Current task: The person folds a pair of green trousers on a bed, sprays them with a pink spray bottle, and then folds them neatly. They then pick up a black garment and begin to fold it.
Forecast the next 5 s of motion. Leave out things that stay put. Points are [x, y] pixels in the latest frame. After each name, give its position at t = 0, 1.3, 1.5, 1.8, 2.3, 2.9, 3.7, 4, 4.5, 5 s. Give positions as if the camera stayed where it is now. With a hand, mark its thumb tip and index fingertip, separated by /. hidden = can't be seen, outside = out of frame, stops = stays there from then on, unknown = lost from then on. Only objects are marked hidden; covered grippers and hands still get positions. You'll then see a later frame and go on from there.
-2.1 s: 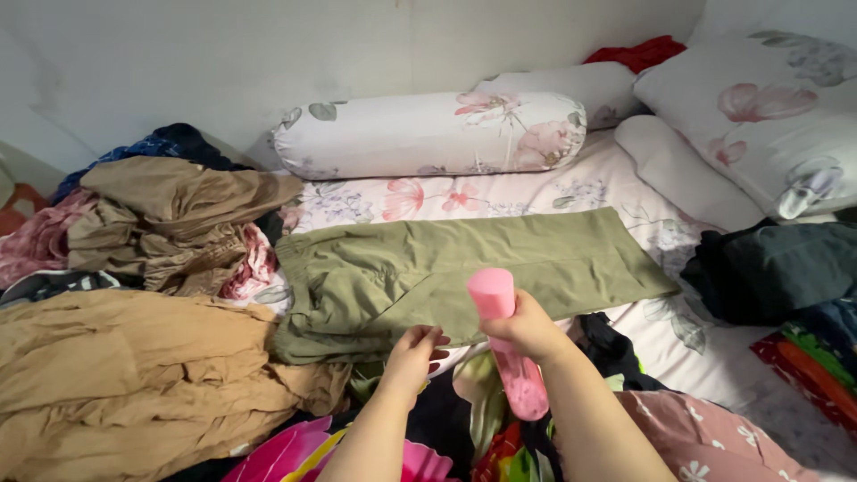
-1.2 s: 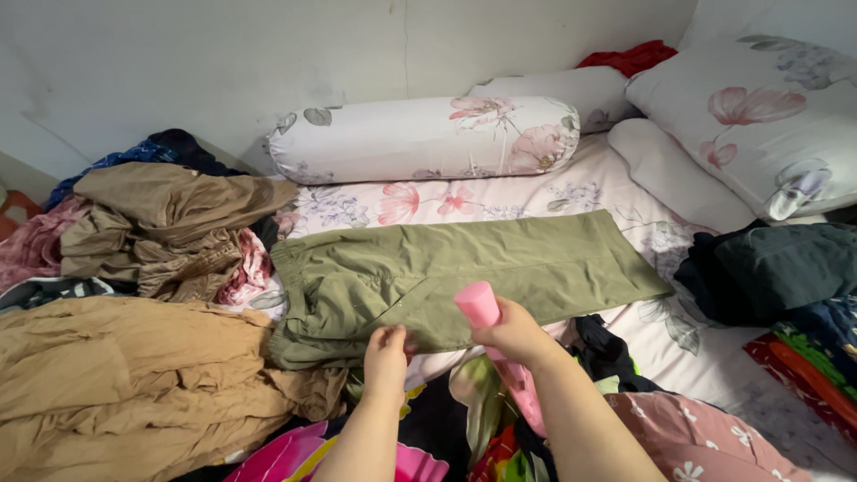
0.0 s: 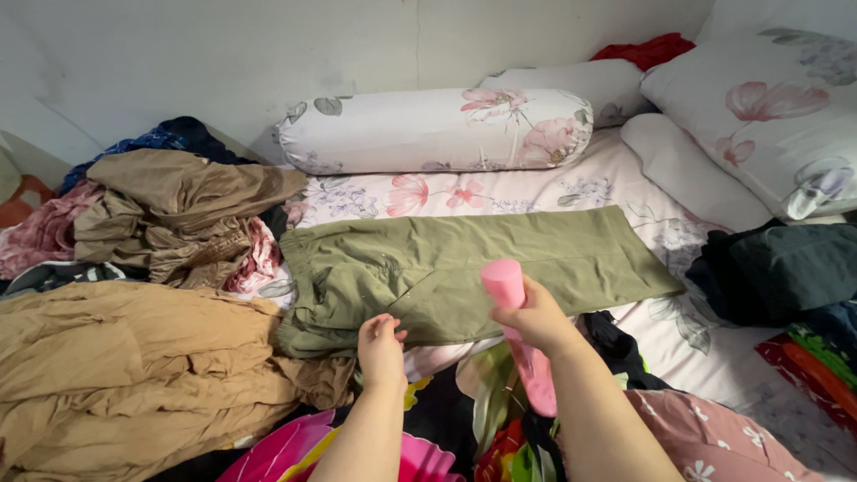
pink spray bottle: [522, 337] [610, 336] [608, 331] [602, 330] [614, 326] [622, 328] [692, 321] [716, 326] [706, 328] [590, 320]
left hand: [390, 320]/[389, 316] [406, 337]/[405, 330] [495, 333]/[496, 325] [570, 332]/[562, 309] [595, 345]/[596, 327] [584, 348]/[575, 330] [644, 315]/[627, 299] [673, 317]/[659, 302] [671, 314]/[657, 298] [607, 336]/[574, 309]
right hand: [495, 314]/[494, 287] [587, 314]/[584, 301] [582, 314]/[579, 295] [577, 313]/[575, 295] [592, 319]/[589, 289] [606, 334]/[596, 310] [672, 297]/[674, 287] [699, 289]/[701, 282] [685, 294]/[683, 288] [570, 319]/[561, 299]

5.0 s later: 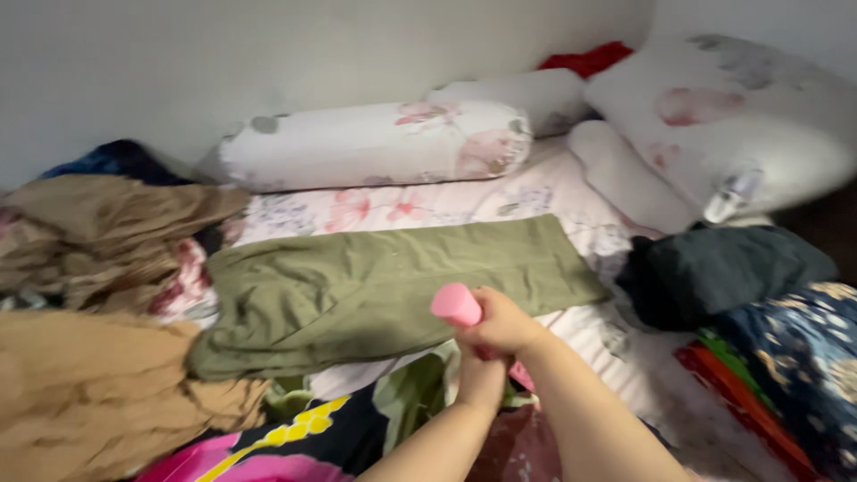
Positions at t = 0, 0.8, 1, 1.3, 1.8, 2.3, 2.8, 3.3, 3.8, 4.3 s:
pink spray bottle: [479, 332] [474, 334] [497, 331] [502, 341] [513, 334] [574, 324] [647, 277] [657, 273] [660, 276] [654, 291]
left hand: [508, 347]/[481, 322] [484, 378]/[460, 343] [484, 380]/[465, 349] [484, 386]/[468, 361] [478, 390]/[464, 365] [479, 386]/[466, 363] [470, 389]/[461, 367] [576, 323]/[568, 300] [610, 326]/[598, 301] [515, 331]/[509, 313]
right hand: [458, 332]/[454, 313] [445, 317]/[450, 293] [473, 316]/[477, 295] [472, 324]/[469, 303] [489, 327]/[490, 309] [548, 297]/[550, 288] [641, 248]/[679, 241] [628, 281]/[684, 267] [649, 259]/[736, 239] [548, 306]/[573, 302]

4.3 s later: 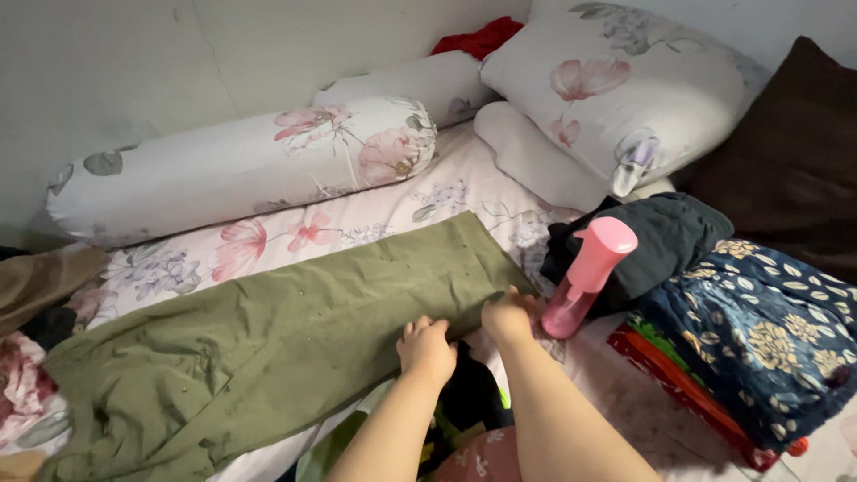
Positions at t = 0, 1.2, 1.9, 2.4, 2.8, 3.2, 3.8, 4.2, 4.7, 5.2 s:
pink spray bottle: [587, 278] [587, 278] [572, 286] [378, 351] [353, 365] [379, 389] [363, 405] [352, 407] [302, 431] [287, 415]
olive green trousers: [292, 337] [277, 351] [274, 348] [302, 323] [299, 333] stops
left hand: [455, 345]/[447, 325] [401, 320]/[386, 301] [384, 291]/[376, 279] [64, 374]/[2, 376] [381, 403]/[366, 363] [412, 419]/[393, 393] [382, 421]/[344, 397] [357, 436]/[334, 400] [329, 461]/[291, 419] [301, 464]/[277, 399]
right hand: [488, 305]/[513, 296] [394, 331]/[382, 311] [546, 265]/[576, 237] [341, 374]/[318, 348] [322, 386]/[309, 356] [325, 399]/[304, 360] [317, 389]/[315, 376] [307, 387]/[312, 373] [233, 413]/[256, 384] [220, 417]/[229, 367]

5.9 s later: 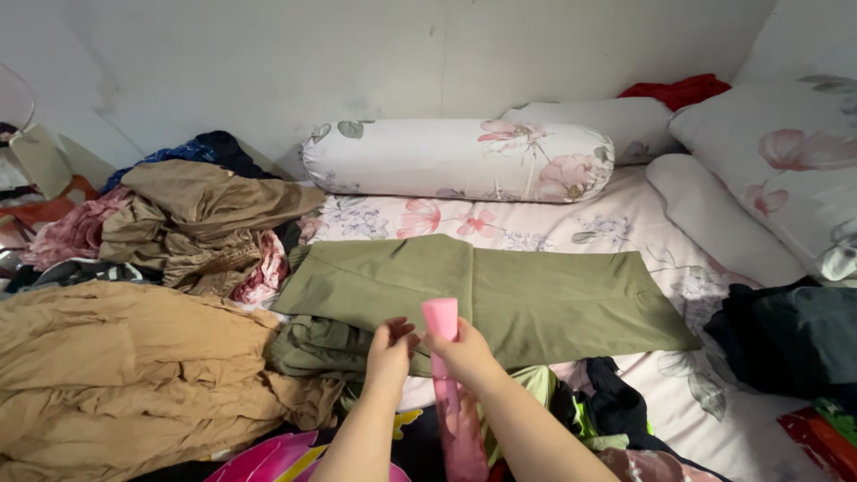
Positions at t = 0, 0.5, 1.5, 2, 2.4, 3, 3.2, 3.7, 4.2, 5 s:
pink spray bottle: [453, 384] [465, 389] [515, 312] [535, 316] [528, 327] [604, 330] [634, 341] [717, 379] [745, 394] [806, 346]
left hand: [411, 336]/[406, 320] [396, 332]/[389, 319] [411, 330]/[404, 316] [437, 325]/[425, 313] [480, 337]/[469, 324] [514, 353]/[502, 338] [540, 355]/[529, 338] [625, 372]/[612, 355] [682, 363]/[671, 346] [775, 401]/[777, 360]
right hand: [425, 334]/[430, 324] [442, 336]/[444, 336] [492, 302]/[485, 275] [508, 301]/[506, 290] [506, 321]/[502, 309] [579, 315]/[573, 307] [606, 322]/[604, 310] [691, 347]/[687, 331] [721, 362]/[715, 344] [806, 316]/outside

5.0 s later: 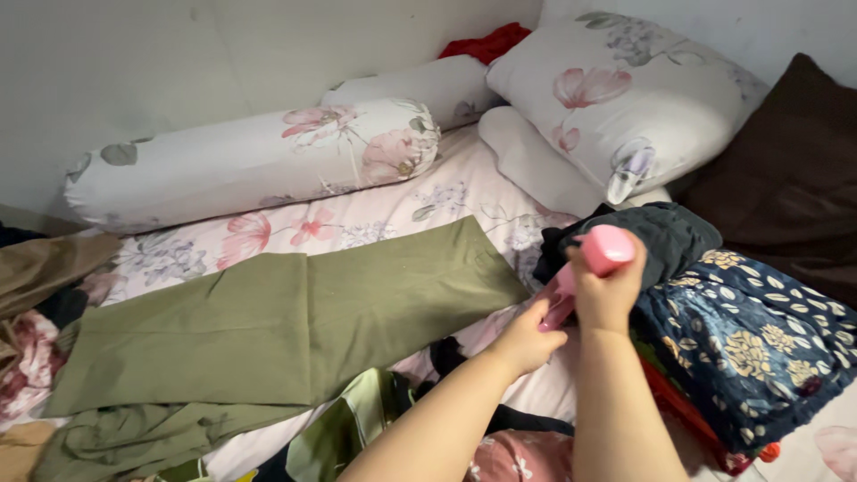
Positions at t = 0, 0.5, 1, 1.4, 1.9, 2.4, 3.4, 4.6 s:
pink spray bottle: [581, 277] [577, 278] [552, 297] stops
olive green trousers: [303, 328] [303, 328] [303, 328] [303, 328] [337, 314] [329, 307] [308, 340] [316, 328]
left hand: [568, 335]/[568, 295] [563, 348]/[558, 308] [407, 324]/[394, 294] [124, 375]/[118, 367] [70, 390]/[66, 393] [259, 302]/[230, 273] [397, 369]/[400, 357] [275, 324]/[282, 313]
right hand: [571, 252]/[614, 231] [553, 264]/[629, 233] [403, 281]/[432, 225] [147, 360]/[136, 333] [126, 395]/[128, 386] [332, 155]/[330, 169] [503, 289]/[530, 289] [413, 256]/[413, 250]

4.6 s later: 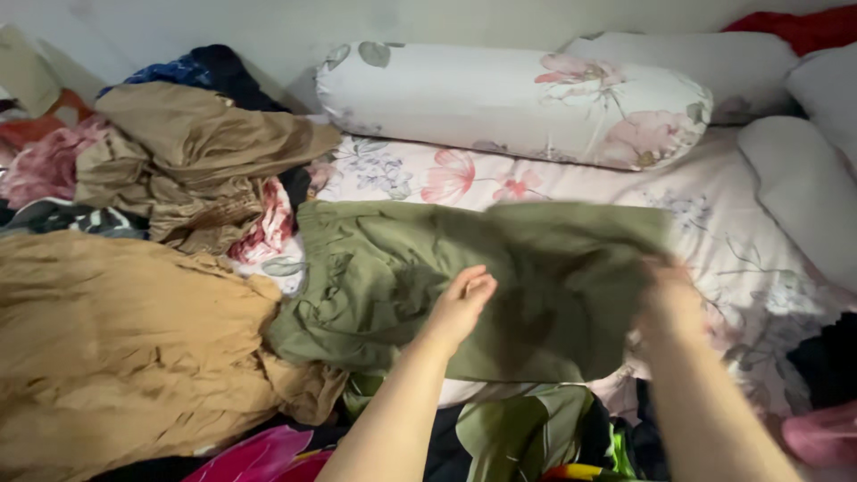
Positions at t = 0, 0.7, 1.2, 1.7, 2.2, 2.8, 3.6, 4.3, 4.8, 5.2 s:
olive green trousers: [482, 291] [507, 300] [489, 287] [482, 288] [481, 286] [493, 306] [464, 308] [424, 285] [428, 293] [461, 297]
left hand: [485, 285]/[482, 272] [367, 310]/[362, 300] [358, 317]/[361, 290] [331, 315]/[331, 322] [326, 304]/[331, 300] [444, 332]/[442, 301] [468, 299]/[489, 292] [380, 257]/[382, 242] [359, 306]/[351, 300] [393, 291]/[381, 282]
right hand: [647, 272]/[643, 263] [506, 290]/[499, 291] [415, 227]/[423, 214] [358, 255]/[353, 231] [341, 263]/[345, 238] [584, 265]/[603, 248] [583, 287]/[593, 283] [535, 297]/[548, 287] [540, 301]/[553, 287] [584, 329]/[598, 311]

